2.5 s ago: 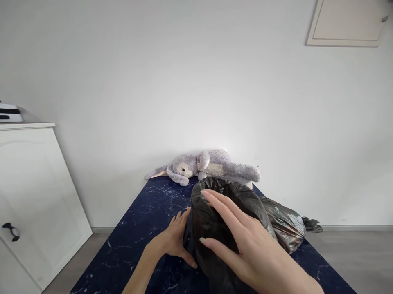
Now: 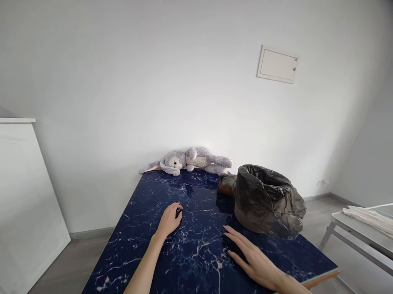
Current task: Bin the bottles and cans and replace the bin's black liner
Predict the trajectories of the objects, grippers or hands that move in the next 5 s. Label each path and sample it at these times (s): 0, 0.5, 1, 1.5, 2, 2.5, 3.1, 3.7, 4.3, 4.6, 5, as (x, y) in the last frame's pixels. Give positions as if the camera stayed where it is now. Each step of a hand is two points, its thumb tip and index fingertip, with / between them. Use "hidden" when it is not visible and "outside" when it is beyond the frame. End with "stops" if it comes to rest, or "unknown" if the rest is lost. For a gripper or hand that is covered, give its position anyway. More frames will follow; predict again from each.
left hand: (184, 212)/(183, 208) (186, 212)/(186, 207) (192, 214)/(191, 208) stops
right hand: (232, 251)/(223, 232) (213, 231)/(210, 217) (208, 214)/(206, 206) stops

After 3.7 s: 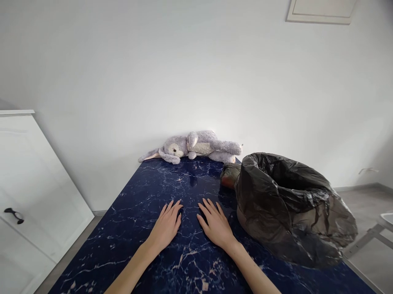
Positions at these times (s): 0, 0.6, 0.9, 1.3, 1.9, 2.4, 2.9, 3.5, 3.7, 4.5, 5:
loose black plastic bag: (229, 176) (229, 176) (229, 176) (229, 176) (229, 176) (229, 176) (229, 176) (231, 176) (230, 175) (201, 189) (196, 188)

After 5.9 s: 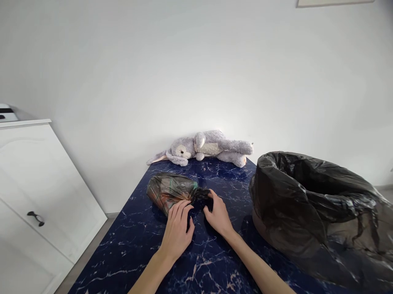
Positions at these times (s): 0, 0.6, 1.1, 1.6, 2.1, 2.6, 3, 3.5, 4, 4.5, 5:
loose black plastic bag: (173, 193) (172, 192) (178, 197) (183, 200) (185, 197) (183, 194) (184, 194) (185, 194) (185, 199) (185, 207) (188, 213)
left hand: (190, 217)/(195, 208) (178, 212)/(180, 204) (177, 209)/(179, 207) (180, 214)/(183, 206) (178, 210)/(180, 204) (166, 203)/(168, 199) (155, 201)/(161, 198) (147, 201)/(148, 199) (150, 213)/(142, 208) (179, 247)/(184, 232) (171, 234)/(171, 236)
right hand: (207, 205)/(208, 191) (188, 219)/(195, 228) (209, 193)/(203, 199) (194, 224)/(196, 202) (201, 211)/(200, 202) (211, 199)/(208, 199) unknown

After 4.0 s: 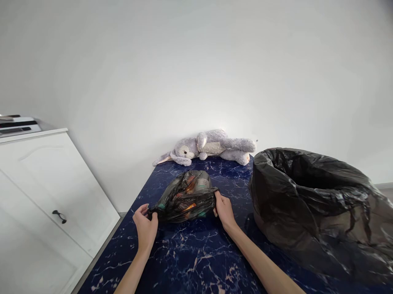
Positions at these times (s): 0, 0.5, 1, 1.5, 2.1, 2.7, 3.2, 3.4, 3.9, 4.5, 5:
loose black plastic bag: (186, 197) (184, 202) (184, 207) (187, 214) (186, 217) (186, 222) (187, 222) (187, 222) (187, 221) (190, 219) (187, 222)
orange soda can: hidden hidden hidden (169, 217) (161, 228) (129, 247) (117, 242) (121, 239) (124, 236) stops
clear water bottle with teal cap: hidden hidden hidden hidden hidden (178, 248) (178, 248) (178, 248) (178, 248) (179, 246) (164, 239)
left hand: (155, 210)/(148, 206) (180, 240)/(185, 227) (173, 229)/(174, 230) (172, 228)/(175, 215) (170, 225)/(158, 214) (125, 250)/(115, 243) (124, 231)/(112, 232) (129, 226)/(119, 227) (155, 257)/(159, 247) (182, 248)/(180, 240) (151, 242)/(149, 232)
right hand: (211, 190)/(214, 207) (194, 207)/(202, 224) (190, 222)/(203, 241) (184, 254)/(192, 277) (188, 233)/(193, 262) (195, 234)/(197, 248) stops

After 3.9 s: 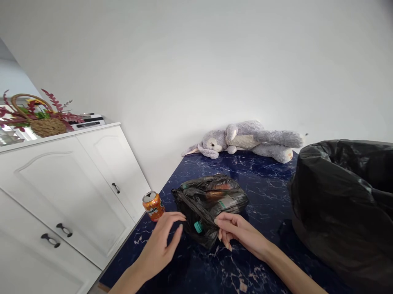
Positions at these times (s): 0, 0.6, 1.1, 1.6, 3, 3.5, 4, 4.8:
clear water bottle with teal cap: (200, 225) (200, 225) (187, 214) (143, 220) (138, 223) stops
orange soda can: hidden hidden hidden hidden hidden hidden (216, 202) (163, 223)
left hand: (179, 228)/(183, 221) (203, 228)/(202, 221) (176, 214)/(175, 207) (112, 213)/(109, 197) (200, 225)/(206, 228) unknown
right hand: (215, 220)/(216, 230) (217, 219)/(215, 229) (216, 219)/(217, 230) (217, 221)/(219, 233) (211, 235)/(221, 243) (218, 250)/(223, 255) (226, 216)/(234, 225) (227, 212)/(236, 222)

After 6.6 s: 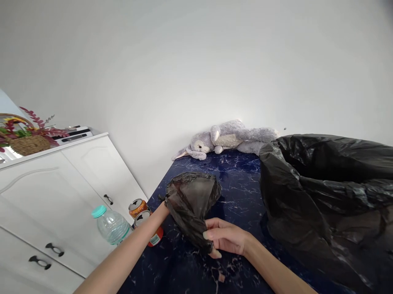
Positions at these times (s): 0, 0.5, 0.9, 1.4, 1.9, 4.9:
loose black plastic bag: (192, 205) (204, 208) (205, 214) (206, 210) (205, 208) (219, 282)
clear water bottle with teal cap: hidden hidden (162, 209) (157, 193) (158, 194) (151, 191)
right hand: (204, 237)/(208, 239) (224, 188)/(221, 194) (218, 200)/(221, 194) (222, 204)/(226, 196) (205, 215)/(206, 210) unknown

